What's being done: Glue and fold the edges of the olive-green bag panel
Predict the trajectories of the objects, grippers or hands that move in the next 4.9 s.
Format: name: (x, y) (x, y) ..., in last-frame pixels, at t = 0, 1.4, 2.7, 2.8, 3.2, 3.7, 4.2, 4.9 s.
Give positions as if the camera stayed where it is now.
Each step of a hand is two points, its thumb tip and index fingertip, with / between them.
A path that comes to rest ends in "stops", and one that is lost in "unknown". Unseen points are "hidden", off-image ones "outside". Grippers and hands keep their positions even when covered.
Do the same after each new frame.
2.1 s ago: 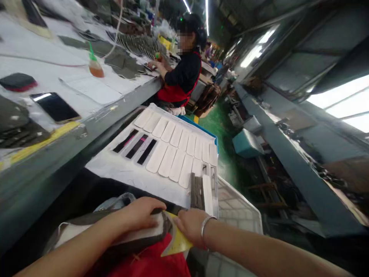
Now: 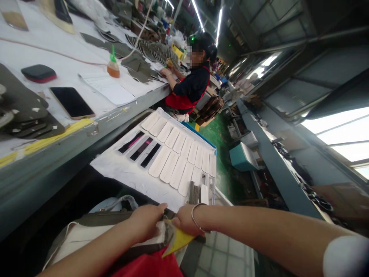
olive-green bag with cream base: (110, 237) (145, 237) (149, 242) (148, 243) (138, 250) (132, 254) (114, 245) (109, 234)
yellow plastic scraper: (179, 239) (183, 229) (184, 241) (184, 243) (177, 254) (180, 254) (129, 213) (96, 211)
left hand: (157, 232)/(168, 207) (175, 214)/(166, 224) (180, 219)/(177, 228) (180, 220)/(179, 228) (177, 225)/(175, 226) (151, 203)/(152, 197) (50, 225)/(81, 213) (45, 223)/(84, 214)
right hand: (171, 226)/(182, 233) (176, 219)/(178, 214) (178, 227)/(178, 224) (178, 228)/(178, 225) (176, 235)/(175, 237) (179, 234)/(181, 240) (114, 199)/(126, 203) (65, 212)/(87, 205)

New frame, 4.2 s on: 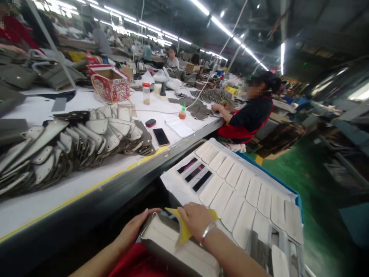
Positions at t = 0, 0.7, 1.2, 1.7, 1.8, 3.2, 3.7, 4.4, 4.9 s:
olive-green bag with cream base: (176, 248) (172, 235) (172, 232) (168, 232) (168, 231) (178, 231) (180, 242) (177, 256) (176, 257)
yellow plastic scraper: (187, 225) (167, 212) (167, 214) (170, 217) (172, 219) (175, 219) (176, 229) outside outside
right hand: (179, 207)/(185, 215) (153, 204)/(161, 205) (154, 207)/(161, 208) (156, 209)/(163, 212) (158, 210)/(163, 213) (162, 204)/(167, 213) (163, 209)/(171, 221) (159, 268)/(161, 266) (141, 259)/(140, 266)

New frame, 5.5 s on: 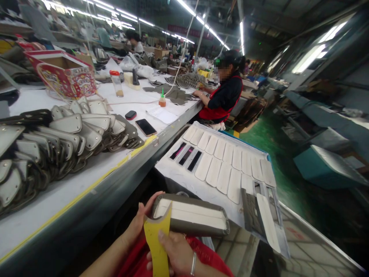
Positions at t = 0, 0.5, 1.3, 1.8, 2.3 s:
olive-green bag with cream base: (191, 215) (194, 214) (200, 216) (204, 216) (192, 221)
yellow plastic scraper: (159, 243) (162, 241) (167, 238) (170, 237) (171, 251)
left hand: (140, 200)/(161, 193) (151, 195)/(163, 193) (172, 195)/(175, 193) (178, 194)/(174, 201) (149, 191)/(164, 193)

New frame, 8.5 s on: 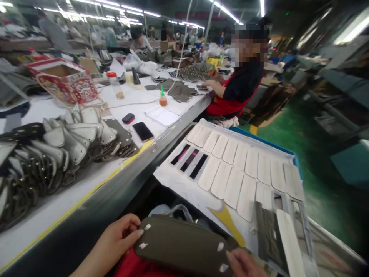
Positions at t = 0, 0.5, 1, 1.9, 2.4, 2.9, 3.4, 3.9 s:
olive-green bag with cream base: (182, 245) (177, 239) (183, 245) (185, 246) (184, 249) (175, 247) (179, 251) (189, 243)
left hand: (145, 229)/(141, 230) (141, 227)/(141, 222) (188, 261)/(199, 232) (221, 273)/(229, 246) (219, 274)/(228, 244) outside/(230, 276) (214, 275)/(226, 268) (215, 274)/(225, 268)

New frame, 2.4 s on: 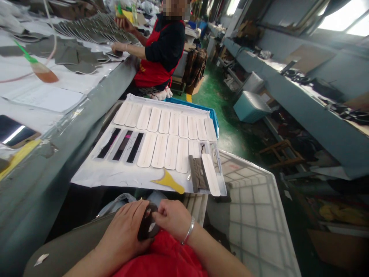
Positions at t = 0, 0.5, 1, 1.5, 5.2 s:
olive-green bag with cream base: (92, 242) (85, 247) (91, 246) (104, 231) (72, 243)
left hand: (146, 231)/(149, 204) (141, 243)/(149, 228) (142, 235)/(150, 223) (144, 233)/(150, 223) (5, 269)/outside

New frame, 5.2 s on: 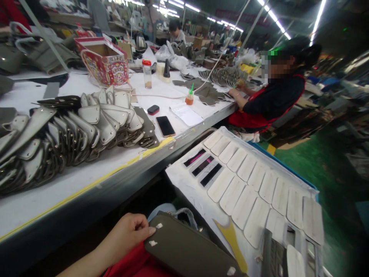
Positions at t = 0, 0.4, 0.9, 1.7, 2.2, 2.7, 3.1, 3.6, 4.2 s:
olive-green bag with cream base: (190, 250) (191, 251) (192, 256) (186, 262) (191, 256) (191, 255) (189, 261) (185, 251) (188, 255)
left hand: (156, 227)/(146, 237) (156, 228)/(145, 236) (156, 229)/(144, 233) outside/(237, 268) outside/(238, 271) outside/(236, 269) outside/(237, 272) outside (157, 230)/(145, 234)

